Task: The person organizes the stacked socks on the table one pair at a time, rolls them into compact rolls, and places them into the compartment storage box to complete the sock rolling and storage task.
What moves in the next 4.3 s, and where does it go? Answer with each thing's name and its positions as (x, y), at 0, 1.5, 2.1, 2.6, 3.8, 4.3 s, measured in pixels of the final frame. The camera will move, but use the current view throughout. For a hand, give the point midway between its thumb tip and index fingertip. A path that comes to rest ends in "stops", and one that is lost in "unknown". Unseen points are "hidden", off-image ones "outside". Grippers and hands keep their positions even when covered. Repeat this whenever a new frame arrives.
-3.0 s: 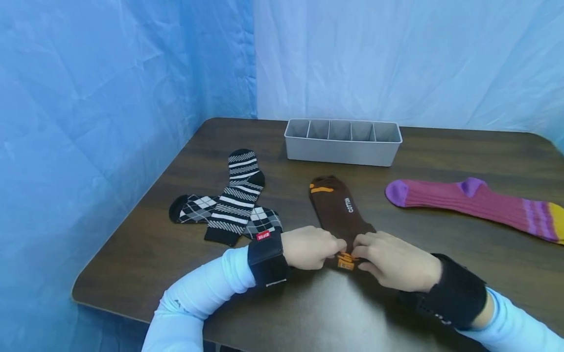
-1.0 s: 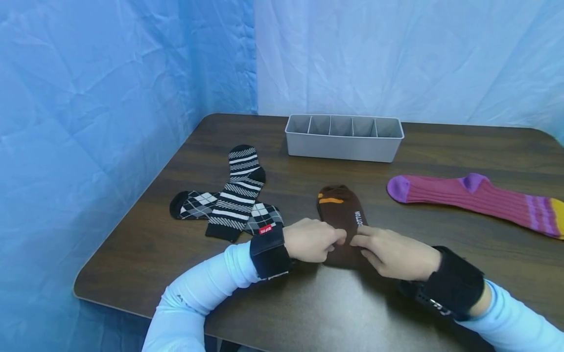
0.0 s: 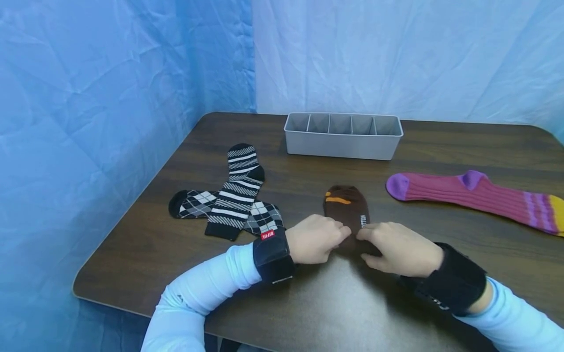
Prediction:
brown sock with orange markings: (347, 213) (345, 217) (345, 227) (348, 227) (350, 211) (343, 204)
left hand: (337, 243) (335, 241) (332, 239) (335, 236) (339, 220) (338, 213)
right hand: (356, 251) (355, 247) (352, 241) (355, 242) (350, 216) (347, 221)

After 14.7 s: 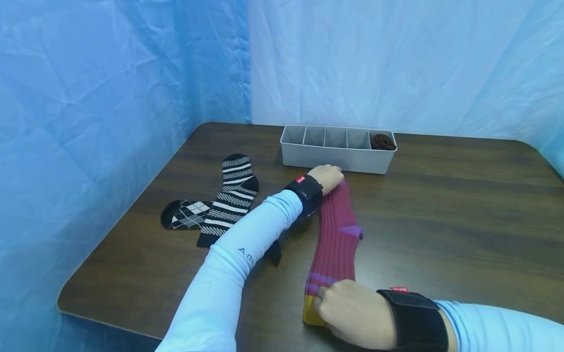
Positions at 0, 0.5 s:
right hand: (322, 321) (341, 317)

